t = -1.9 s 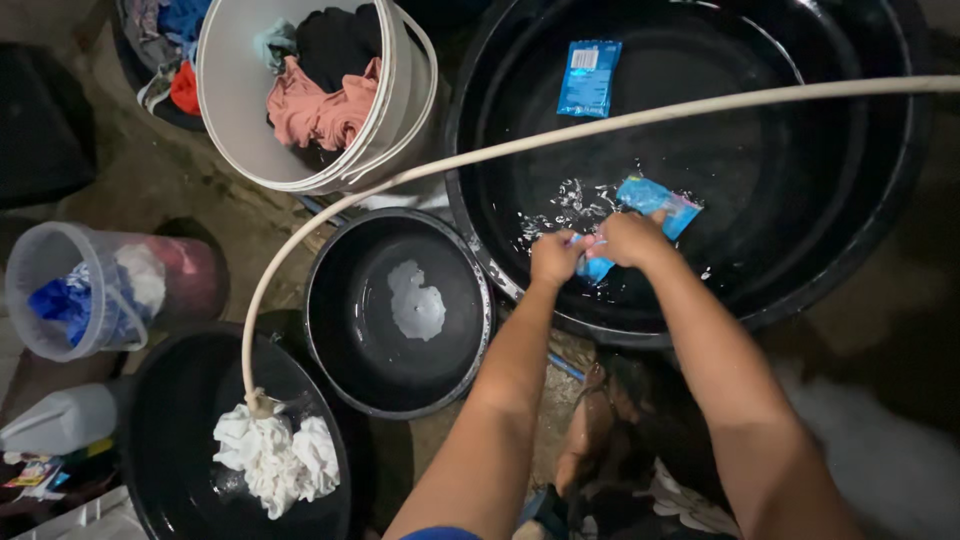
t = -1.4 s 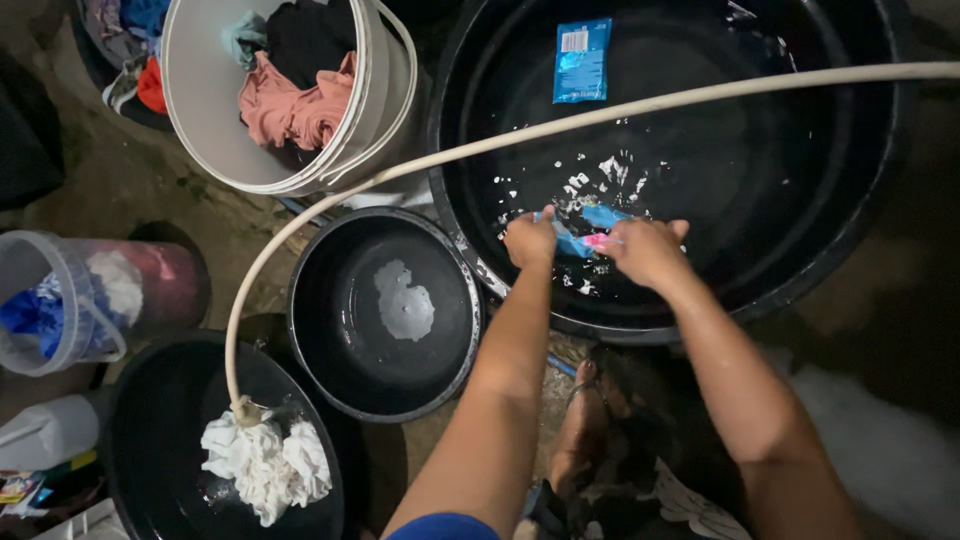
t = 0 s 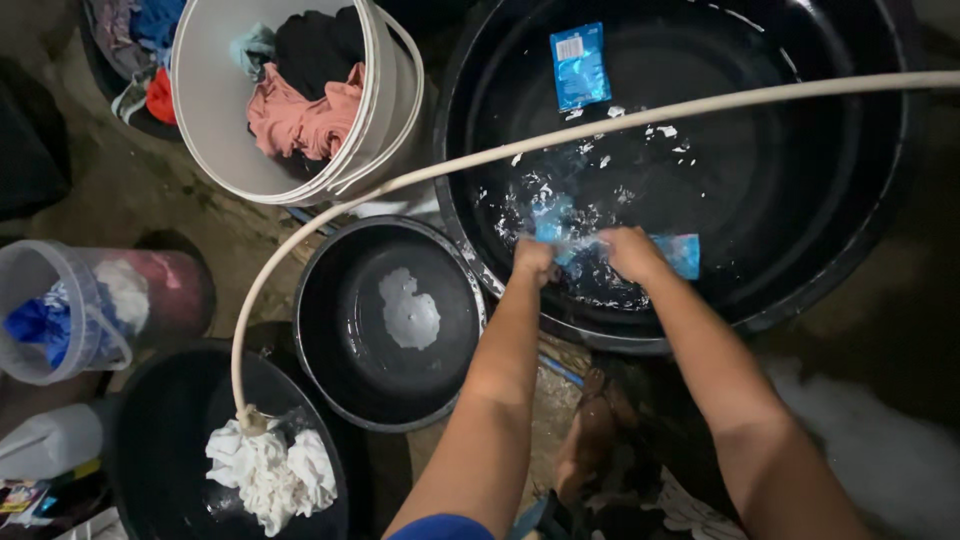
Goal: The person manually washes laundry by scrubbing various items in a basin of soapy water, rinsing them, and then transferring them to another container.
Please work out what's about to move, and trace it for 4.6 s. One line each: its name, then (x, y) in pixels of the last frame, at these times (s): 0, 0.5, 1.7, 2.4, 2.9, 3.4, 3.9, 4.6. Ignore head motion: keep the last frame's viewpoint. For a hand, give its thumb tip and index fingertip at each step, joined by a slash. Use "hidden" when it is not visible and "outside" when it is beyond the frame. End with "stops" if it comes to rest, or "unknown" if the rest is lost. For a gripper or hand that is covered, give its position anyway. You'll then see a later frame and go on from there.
long torn blue detergent sachet: (588, 243) (574, 217) (622, 177) (608, 192) (593, 212) (597, 214) (605, 209) (569, 205)
left hand: (563, 247)/(559, 244) (556, 201)/(545, 199) (614, 246)/(605, 248) (590, 216)/(577, 227) (570, 220)/(561, 219) (564, 213)/(551, 228) (600, 239)/(594, 243) (577, 227)/(571, 235)
right hand: (613, 249)/(593, 234) (598, 223)/(592, 213) (637, 167)/(649, 154) (616, 220)/(621, 189) (634, 200)/(641, 178) (615, 204)/(612, 199) (606, 223)/(605, 227) (583, 231)/(579, 229)

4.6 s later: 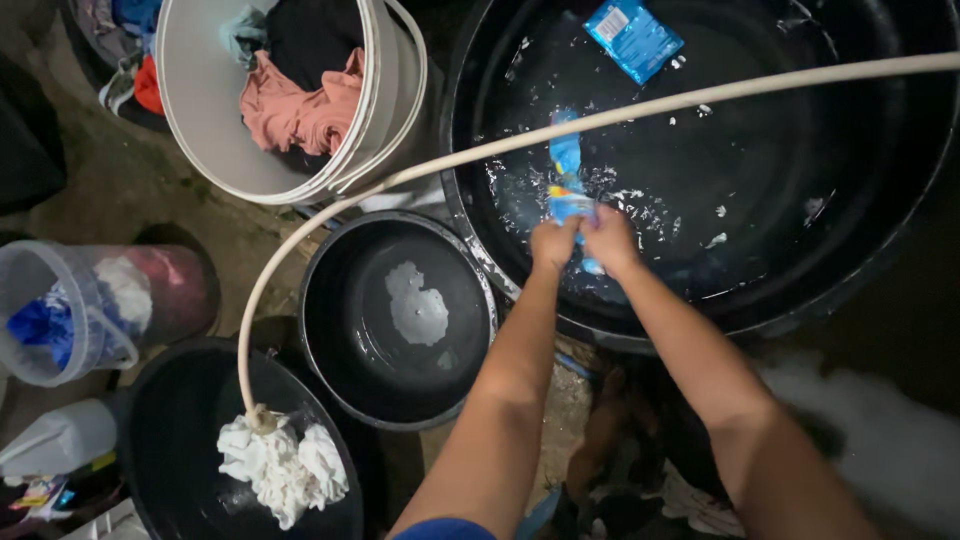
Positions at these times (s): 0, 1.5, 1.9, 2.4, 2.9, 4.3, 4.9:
long torn blue detergent sachet: (569, 192) (593, 222) (617, 231) (612, 225) (600, 216) (538, 204) (538, 204)
blue Downy fabric softener sachet: (633, 37) (633, 37) (633, 37) (633, 37) (683, 31) (611, 328) (560, 465)
left hand: (576, 217)/(569, 223) (581, 209)/(565, 197) (564, 220)/(549, 207) (586, 243)/(592, 220) (573, 219)/(579, 200) (612, 216)/(603, 219) (600, 212)/(592, 211)
right hand: (582, 220)/(578, 218) (590, 203)/(590, 195) (636, 132)/(674, 101) (674, 107)/(684, 87) (693, 103)/(711, 84) (623, 210)/(629, 206) (614, 206)/(615, 202)

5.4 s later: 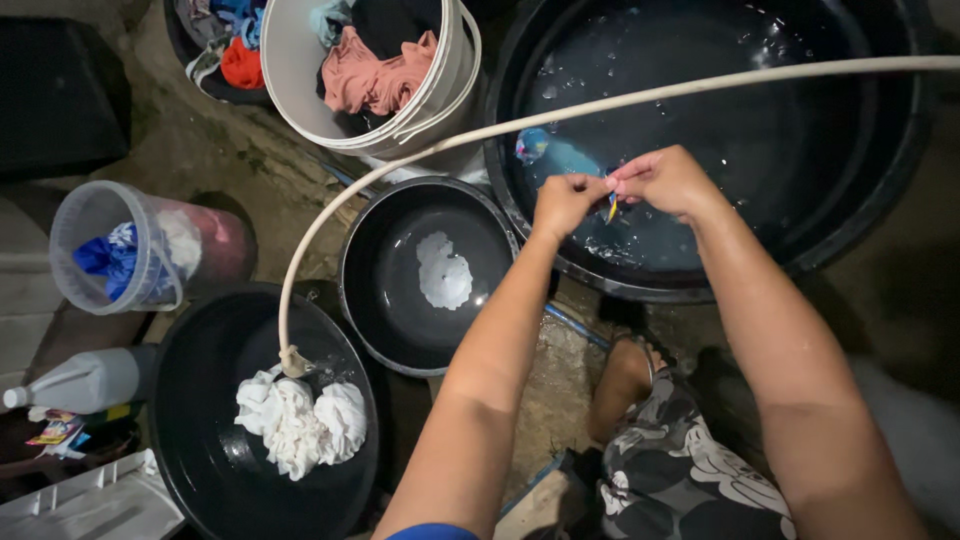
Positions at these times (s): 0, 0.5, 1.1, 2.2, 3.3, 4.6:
blue Downy fabric softener sachet: (612, 199) (613, 205) (606, 180) (612, 191) (607, 177) (707, 129)
left hand: (613, 181)/(603, 185) (610, 182)/(605, 186) (607, 184)/(598, 180) (601, 180)/(592, 195) (604, 199)/(598, 191) (585, 223)/(586, 214)
right hand: (619, 186)/(613, 179) (619, 186)/(616, 177) (613, 178)/(613, 176) (612, 185)/(613, 182) (615, 197)/(608, 178) (731, 109)/(725, 86)

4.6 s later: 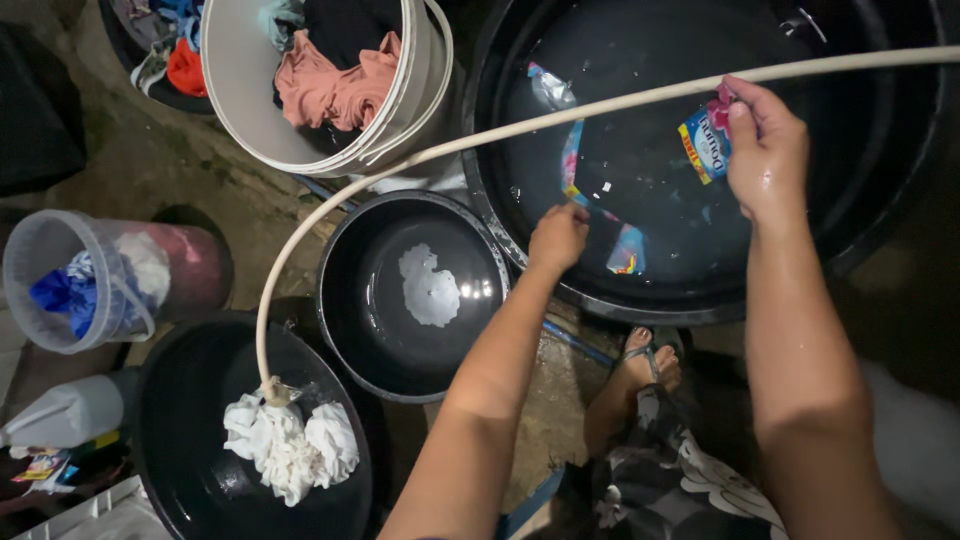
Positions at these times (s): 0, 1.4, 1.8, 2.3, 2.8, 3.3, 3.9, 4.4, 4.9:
blue Downy fabric softener sachet: (708, 138) (603, 242) (594, 252) (574, 236) (575, 231) (585, 227) (602, 241) (600, 234) (588, 257)
left hand: (583, 226)/(584, 216) (583, 243)/(581, 227) (578, 251)/(578, 243) (585, 245)/(567, 220) (579, 242)/(566, 215) (582, 235)/(579, 232) (596, 239)/(590, 244) (583, 250)/(577, 257) (573, 240)/(569, 240)
right hand: (734, 104)/(728, 79) (617, 240)/(612, 229) (607, 243)/(619, 238) (584, 246)/(582, 233) (592, 242)/(593, 234) (592, 242)/(591, 222) (603, 235)/(602, 239) (624, 219)/(624, 220) (585, 238)/(585, 231)

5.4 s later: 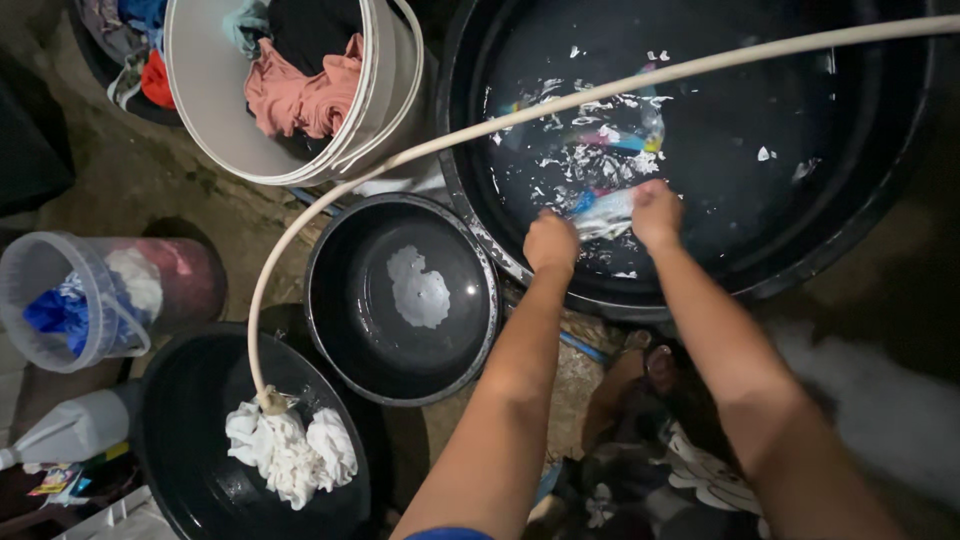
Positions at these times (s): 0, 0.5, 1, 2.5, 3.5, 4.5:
blue Downy fabric softener sachet: (605, 213) (585, 243) (591, 241) (608, 218) (583, 192) (570, 185)
left hand: (561, 220)/(551, 217) (571, 212)/(569, 213) (583, 204)/(578, 207) (584, 213)/(585, 218) (582, 193)/(559, 183) (580, 209)/(574, 207)
right hand: (639, 195)/(642, 191) (590, 233)/(582, 218) (595, 202)/(592, 200) (630, 197)/(642, 190) (646, 177)/(654, 152) (644, 237)/(641, 227)

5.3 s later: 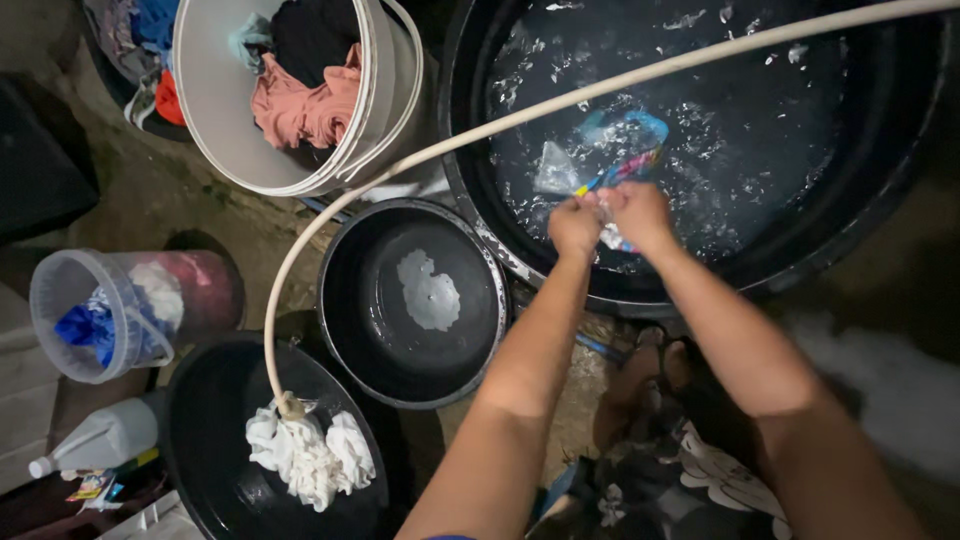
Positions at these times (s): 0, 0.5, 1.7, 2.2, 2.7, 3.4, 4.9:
long torn blue detergent sachet: (622, 162) (594, 180) (605, 189) (593, 212) (603, 214) (593, 219) (588, 139)
left hand: (595, 202)/(590, 209) (576, 225)/(544, 205) (604, 213)/(586, 212) (587, 203)/(574, 190) (574, 221)/(567, 214) (567, 210)/(554, 203) (578, 175)/(569, 157)
right hand: (604, 195)/(612, 200) (599, 227)/(591, 226) (604, 219)/(606, 216) (594, 250)/(602, 239) (618, 253)/(611, 248) (646, 238)/(665, 229) (603, 192)/(599, 157)

